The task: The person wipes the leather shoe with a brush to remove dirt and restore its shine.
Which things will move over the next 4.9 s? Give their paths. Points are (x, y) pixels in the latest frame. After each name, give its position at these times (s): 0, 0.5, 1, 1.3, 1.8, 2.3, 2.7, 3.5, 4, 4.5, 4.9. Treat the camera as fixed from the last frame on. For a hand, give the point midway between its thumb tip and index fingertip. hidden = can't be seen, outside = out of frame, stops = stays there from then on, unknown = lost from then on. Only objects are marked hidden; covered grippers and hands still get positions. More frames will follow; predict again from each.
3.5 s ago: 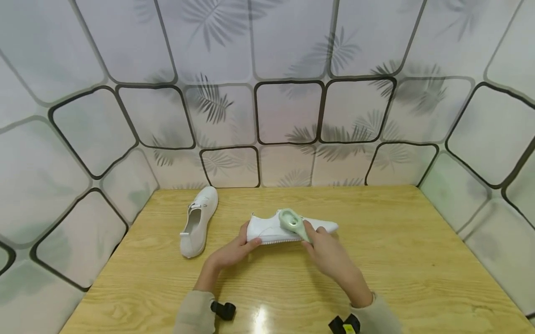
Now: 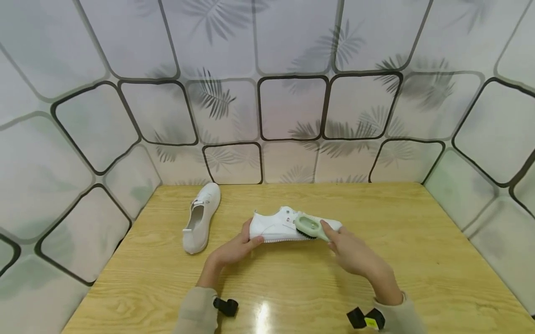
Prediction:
light green shoe brush: (313, 229) (319, 228) (318, 228) (318, 231) (323, 229) (329, 225) (328, 227) (329, 228) (333, 225) stops
right hand: (323, 232) (326, 230) (326, 230) (326, 233) (330, 233) (333, 229) (335, 230) (335, 229) (338, 229) stops

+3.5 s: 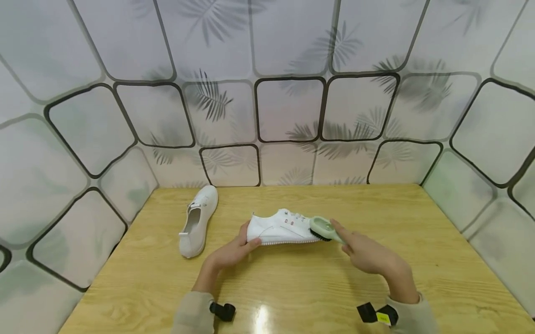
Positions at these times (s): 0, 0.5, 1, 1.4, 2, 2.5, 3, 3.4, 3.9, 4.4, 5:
right hand: (333, 231) (336, 231) (336, 228) (339, 228) (335, 227) (332, 224) (333, 225) (335, 223) stops

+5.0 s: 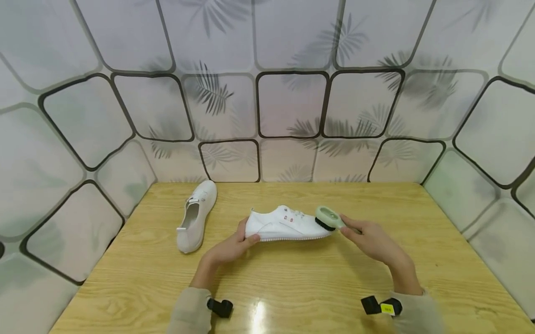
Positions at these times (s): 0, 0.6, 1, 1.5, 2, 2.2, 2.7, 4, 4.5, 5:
light green shoe brush: (332, 221) (329, 222) (335, 221) (335, 224) (337, 230) (334, 243) (337, 243) (339, 230) stops
left hand: (256, 224) (256, 224) (256, 224) (259, 236) (260, 242) (260, 243) (260, 244) (259, 240) stops
right hand: (340, 222) (339, 223) (343, 223) (344, 228) (344, 235) (343, 243) (346, 244) (344, 237) stops

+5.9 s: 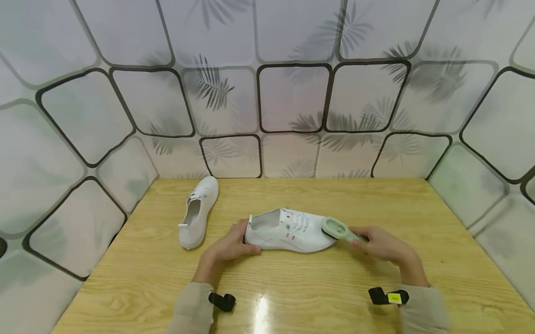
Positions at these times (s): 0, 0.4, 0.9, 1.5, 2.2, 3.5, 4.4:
light green shoe brush: (339, 231) (338, 236) (339, 230) (344, 220) (336, 216) (345, 218) hidden

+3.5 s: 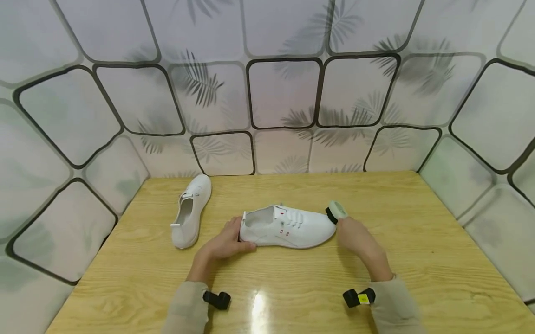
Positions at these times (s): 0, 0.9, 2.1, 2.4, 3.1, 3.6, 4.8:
light green shoe brush: (338, 213) hidden (340, 231) (337, 220) (323, 222) (324, 221) (333, 219)

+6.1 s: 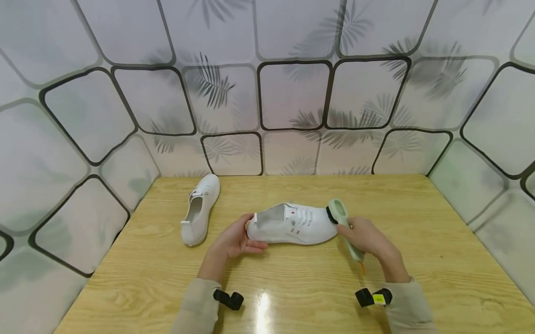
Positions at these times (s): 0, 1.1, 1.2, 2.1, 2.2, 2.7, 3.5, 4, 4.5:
light green shoe brush: (342, 221) (331, 210) (334, 212) (331, 212) (337, 215) (338, 213) (333, 220) stops
right hand: (342, 231) (340, 216) (343, 218) (341, 219) (345, 220) (345, 218) (341, 220) stops

